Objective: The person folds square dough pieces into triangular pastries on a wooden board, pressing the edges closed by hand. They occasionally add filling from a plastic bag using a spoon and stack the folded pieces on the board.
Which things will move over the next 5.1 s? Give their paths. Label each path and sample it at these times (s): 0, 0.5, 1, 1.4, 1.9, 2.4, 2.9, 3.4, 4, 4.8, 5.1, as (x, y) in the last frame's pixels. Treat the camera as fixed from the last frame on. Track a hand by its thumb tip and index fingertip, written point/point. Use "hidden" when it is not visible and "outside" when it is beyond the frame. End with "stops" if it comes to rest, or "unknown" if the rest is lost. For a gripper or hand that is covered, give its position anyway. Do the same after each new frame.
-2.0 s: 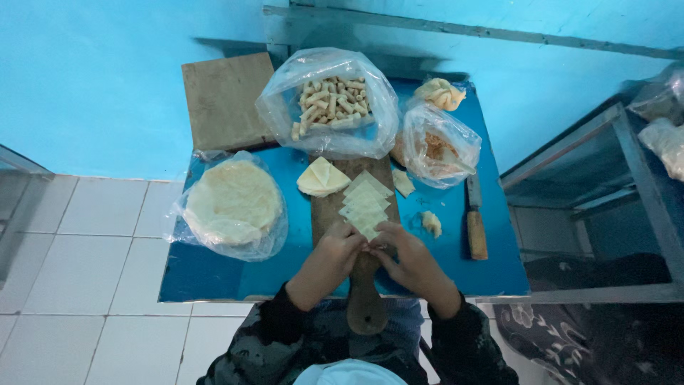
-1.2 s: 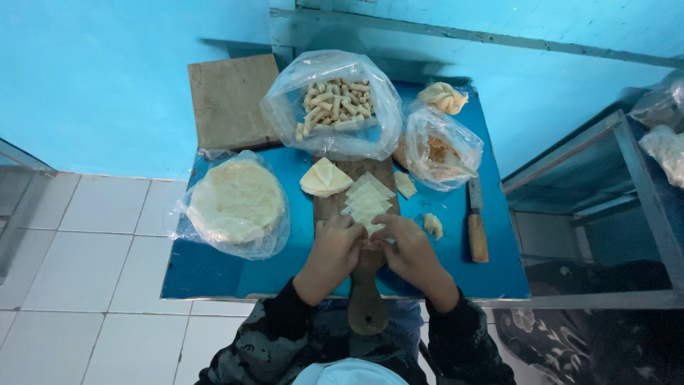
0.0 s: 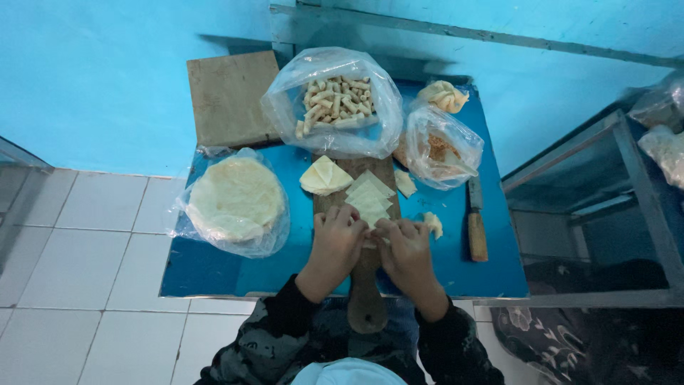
white plastic spoon: (456, 165) (456, 165) (456, 165) (456, 165) (474, 144) (482, 131) (495, 140) (418, 199) (403, 210) (485, 122) (485, 122)
thin pale dough wrapper: hidden hidden hidden (383, 222) (383, 222) (383, 222) (383, 222) (383, 222) (381, 208) (390, 202) (388, 196)
left hand: (363, 235)/(363, 230) (355, 227)/(359, 214) (375, 233)/(362, 198) (346, 209)/(335, 189) (357, 207)/(344, 184) (371, 202)/(360, 176) (373, 206)/(363, 188) (366, 210)/(359, 200) (364, 196)/(363, 188) (382, 190)/(380, 182) (385, 187)/(382, 182)
right hand: (380, 241)/(378, 227) (372, 226)/(373, 213) (385, 229)/(393, 201) (387, 202)/(376, 155) (476, 146)/(494, 124) (484, 137)/(505, 114) (511, 134)/(536, 123) (447, 186)/(462, 170) (427, 214)/(437, 208) (412, 205)/(431, 174) (403, 190)/(424, 161)

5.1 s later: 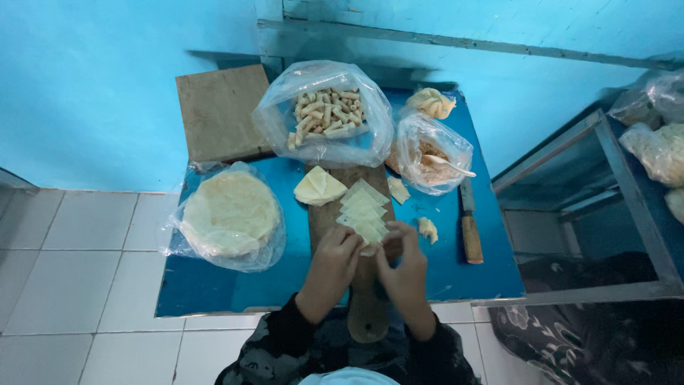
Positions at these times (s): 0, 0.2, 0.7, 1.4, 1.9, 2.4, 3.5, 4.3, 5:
thin pale dough wrapper: (369, 242) (364, 238) (363, 238) (369, 247) (367, 240) (365, 239) (365, 236) (363, 223) (373, 264)
left hand: (362, 248)/(359, 244) (358, 247)/(358, 237) (357, 253)/(357, 246) (355, 257)/(361, 252) (358, 258)/(358, 255) (356, 254)/(358, 250) (358, 247)/(359, 242) (355, 237)/(358, 203) (335, 220)/(321, 196)
right hand: (377, 246)/(391, 224) (367, 248)/(376, 228) (371, 259)/(369, 244) (372, 259)/(375, 240) (369, 262)/(370, 248) (375, 254)/(370, 236) (369, 250)/(369, 237) (369, 234)/(368, 220) (374, 267)/(355, 227)

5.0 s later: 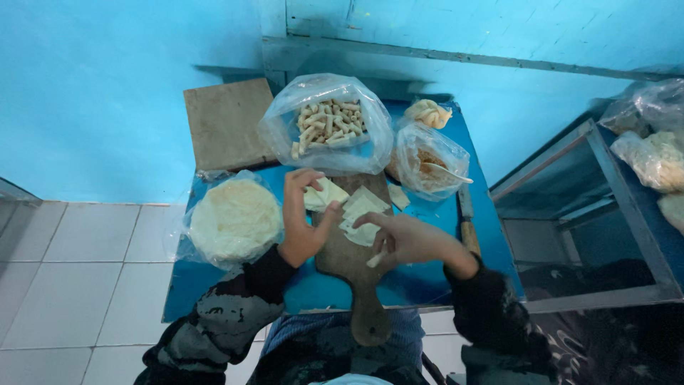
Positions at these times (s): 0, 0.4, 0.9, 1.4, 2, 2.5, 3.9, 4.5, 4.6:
white plastic spoon: (446, 171) (443, 172) (441, 174) (441, 171) (444, 173) (450, 175) hidden (438, 186) (438, 186)
knife with wooden handle: (467, 224) (467, 224) (467, 224) (467, 224) (467, 224) (465, 228) (454, 245) (465, 227) (465, 227)
left hand: (336, 204)/(321, 177) (337, 203)/(324, 180) (345, 216)/(341, 196) (347, 220)/(344, 202) (349, 242)/(344, 227) (349, 244)/(342, 225) (361, 235)/(362, 227) stops
right hand: (377, 259)/(356, 217) (417, 166)/(428, 139) (444, 178)/(455, 163) (446, 171)/(453, 158) (449, 172)/(459, 162) (471, 173)/(486, 164) (470, 189)/(478, 176) (382, 248)/(387, 227) (382, 244)/(388, 222)

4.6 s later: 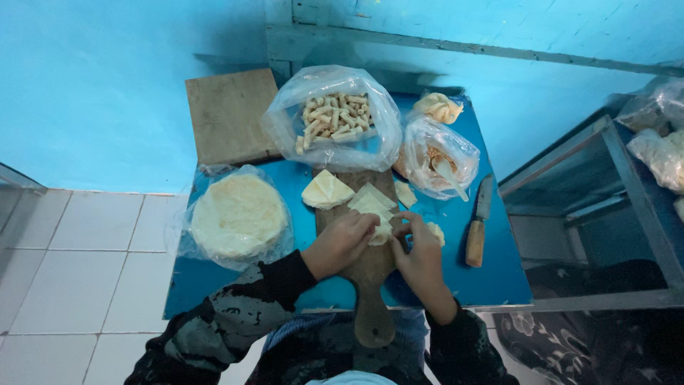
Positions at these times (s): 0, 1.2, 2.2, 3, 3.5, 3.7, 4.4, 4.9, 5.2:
thin pale dough wrapper: (381, 232) (382, 221) (378, 222) (375, 219) (375, 219) (374, 220) (372, 217) (372, 214) (373, 211)
right hand: (392, 239)/(398, 216) (387, 249)/(390, 228) (384, 236)/(390, 212) (380, 236)/(382, 223) (382, 232)/(383, 218) (383, 229)/(384, 213) (380, 231)/(377, 210) (383, 224)/(378, 203) (380, 225)/(374, 204)

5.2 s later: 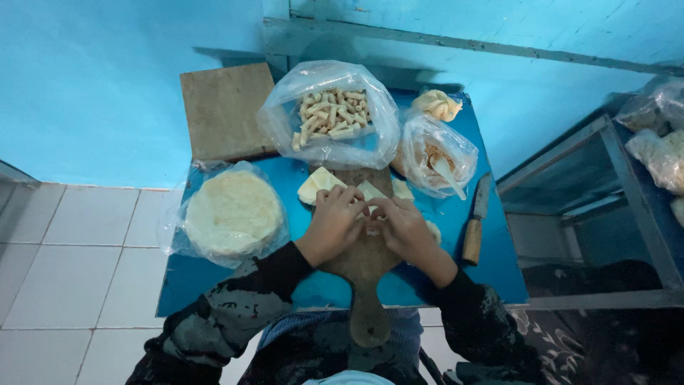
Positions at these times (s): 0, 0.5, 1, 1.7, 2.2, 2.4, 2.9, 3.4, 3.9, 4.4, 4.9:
white plastic spoon: (449, 176) (449, 176) (449, 176) (449, 176) (449, 176) (449, 176) (449, 176) (443, 171) (443, 170) (442, 163) (443, 161)
knife with wooden handle: (477, 219) (477, 219) (477, 219) (477, 219) (477, 219) (477, 219) (477, 219) (465, 230) (462, 232) stops
thin pale dough wrapper: hidden hidden hidden hidden hidden (365, 217) (365, 217) (370, 217) (381, 211) (382, 210) (377, 214)
left hand: (362, 223)/(364, 213) (362, 220)/(363, 214) (363, 213)/(362, 205) (362, 211)/(359, 176) (358, 207)/(357, 175) (357, 204)/(354, 174) (349, 202)/(346, 176) (360, 227)/(359, 214) (380, 223)/(378, 213) (378, 221)/(378, 213) (377, 217)/(378, 209)
right hand: (377, 224)/(371, 202) (374, 220)/(375, 204) (378, 222)/(373, 211) (375, 212)/(379, 193) (372, 215)/(378, 194) (379, 212)/(383, 195) (369, 258)/(355, 233) (441, 178)/(456, 154) (442, 179)/(457, 163) (444, 167)/(453, 151) (452, 162)/(458, 149)

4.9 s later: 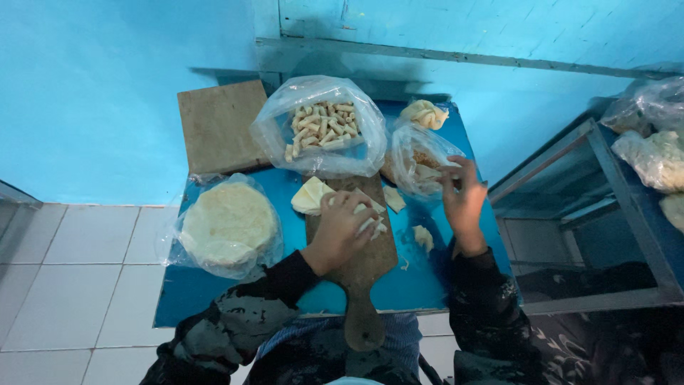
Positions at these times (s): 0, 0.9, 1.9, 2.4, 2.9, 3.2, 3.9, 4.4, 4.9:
white plastic spoon: (436, 171) (446, 170) (442, 172) (439, 172) (447, 170) (421, 196) (381, 217) (387, 214) (433, 188)
knife with wooden handle: (455, 244) (459, 235) (456, 240) (456, 240) (464, 228) (456, 237) (468, 225) stops
left hand: (372, 227)/(374, 218) (350, 232)/(342, 219) (354, 234)/(347, 220) (351, 232)/(346, 214) (349, 228)/(345, 209) (348, 230)/(344, 209) (355, 225)/(352, 209) (357, 223)/(353, 210) (362, 225)/(358, 211)
right hand: (445, 172)/(451, 159) (467, 167)/(474, 158) (458, 169)/(461, 161) (454, 166)/(461, 158) (472, 163)/(483, 155) (446, 185)/(454, 172) (401, 215)/(402, 208) (408, 206)/(413, 195) (464, 184)/(472, 172)

